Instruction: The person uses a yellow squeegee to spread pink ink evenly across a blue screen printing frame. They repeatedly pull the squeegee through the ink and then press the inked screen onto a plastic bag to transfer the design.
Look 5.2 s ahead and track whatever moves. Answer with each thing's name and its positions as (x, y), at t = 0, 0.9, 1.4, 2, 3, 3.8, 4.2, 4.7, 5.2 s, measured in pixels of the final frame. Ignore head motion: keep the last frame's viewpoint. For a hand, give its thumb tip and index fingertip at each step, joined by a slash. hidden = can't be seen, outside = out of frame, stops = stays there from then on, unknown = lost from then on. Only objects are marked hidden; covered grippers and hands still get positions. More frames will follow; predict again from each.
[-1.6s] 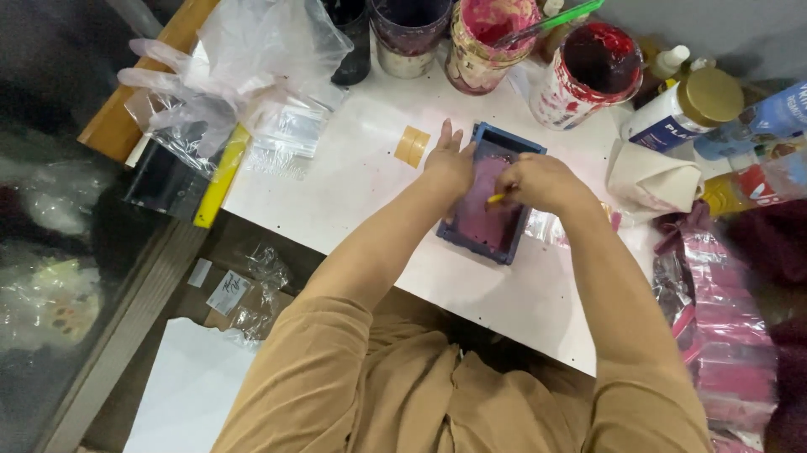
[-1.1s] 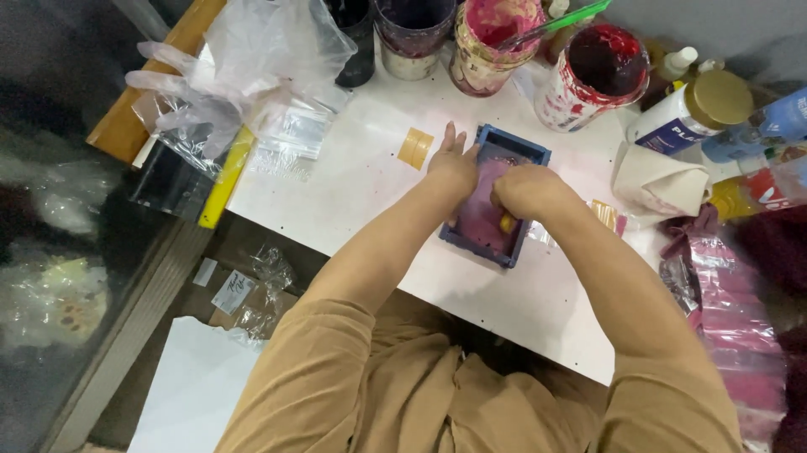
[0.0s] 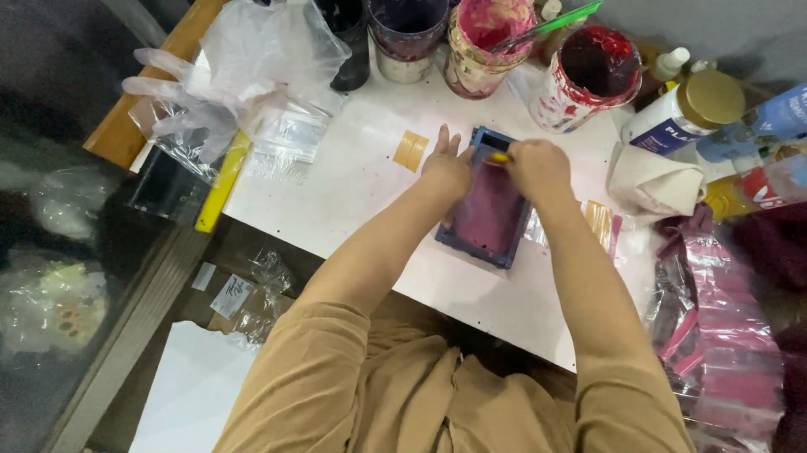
yellow squeegee: (499, 159) (472, 210) (493, 181) (479, 229) (482, 237) (495, 192) (503, 161) (487, 236) (497, 185)
right hand: (509, 160)/(513, 161) (490, 216)/(485, 217) (504, 184)/(507, 182) (490, 231)/(486, 222) (496, 249)/(494, 241) (501, 194)/(505, 185) (510, 162)/(513, 160) (501, 242)/(501, 237) (499, 185)/(506, 173)

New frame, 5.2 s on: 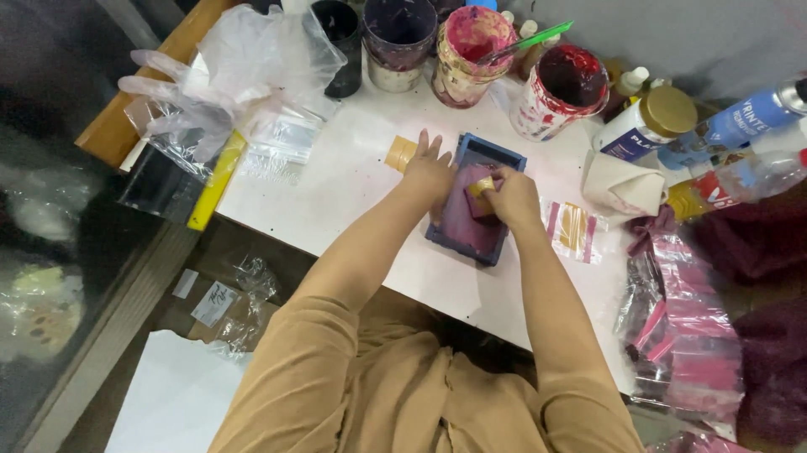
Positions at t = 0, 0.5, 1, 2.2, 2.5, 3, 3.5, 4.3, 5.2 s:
yellow squeegee: (482, 187) (496, 192) (495, 189) (498, 204) (501, 203) (500, 200) (471, 183) (513, 200) (481, 175)
left hand: (438, 196)/(457, 166) (427, 226)/(450, 173) (427, 225)/(452, 174) (453, 183)/(447, 176) (445, 219)/(455, 169) (441, 199)/(462, 149) (442, 199)/(464, 149) (447, 208)/(445, 176) (448, 238)/(447, 192)
right hand: (484, 188)/(491, 177) (498, 193)/(503, 179) (497, 184)/(509, 175) (499, 199)/(511, 189) (502, 197)/(513, 188) (501, 192)/(509, 184) (478, 188)/(478, 189) (523, 191)/(527, 182) (488, 182)/(481, 168)

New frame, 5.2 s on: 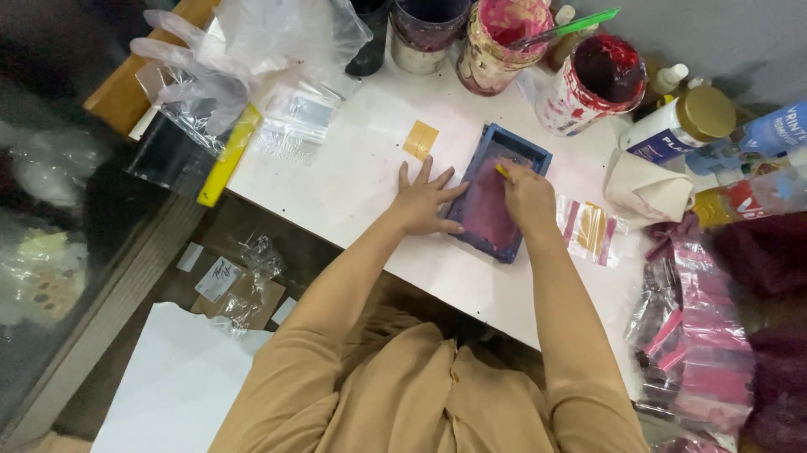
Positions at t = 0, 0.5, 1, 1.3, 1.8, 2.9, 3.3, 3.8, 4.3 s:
yellow squeegee: (502, 171) (484, 227) (479, 239) stops
blue screen printing frame: (497, 193) (497, 193) (495, 192) (492, 190) (493, 191) (494, 193) (495, 193) (495, 192) (410, 146)
left hand: (464, 233)/(465, 186) (466, 225)/(461, 181) (473, 183)/(461, 174) (471, 184)/(460, 177) (466, 184)/(459, 175) (464, 185)/(462, 177) (468, 185)/(465, 175) (466, 182)/(463, 173) (383, 146)/(379, 139)
right hand: (507, 178)/(501, 163) (485, 233)/(480, 224) (536, 244)/(546, 230) (531, 242)/(537, 233) (531, 241)/(536, 232) (531, 242)/(537, 234) (532, 243)/(538, 235) (535, 243)/(539, 235) (536, 246)/(544, 234)

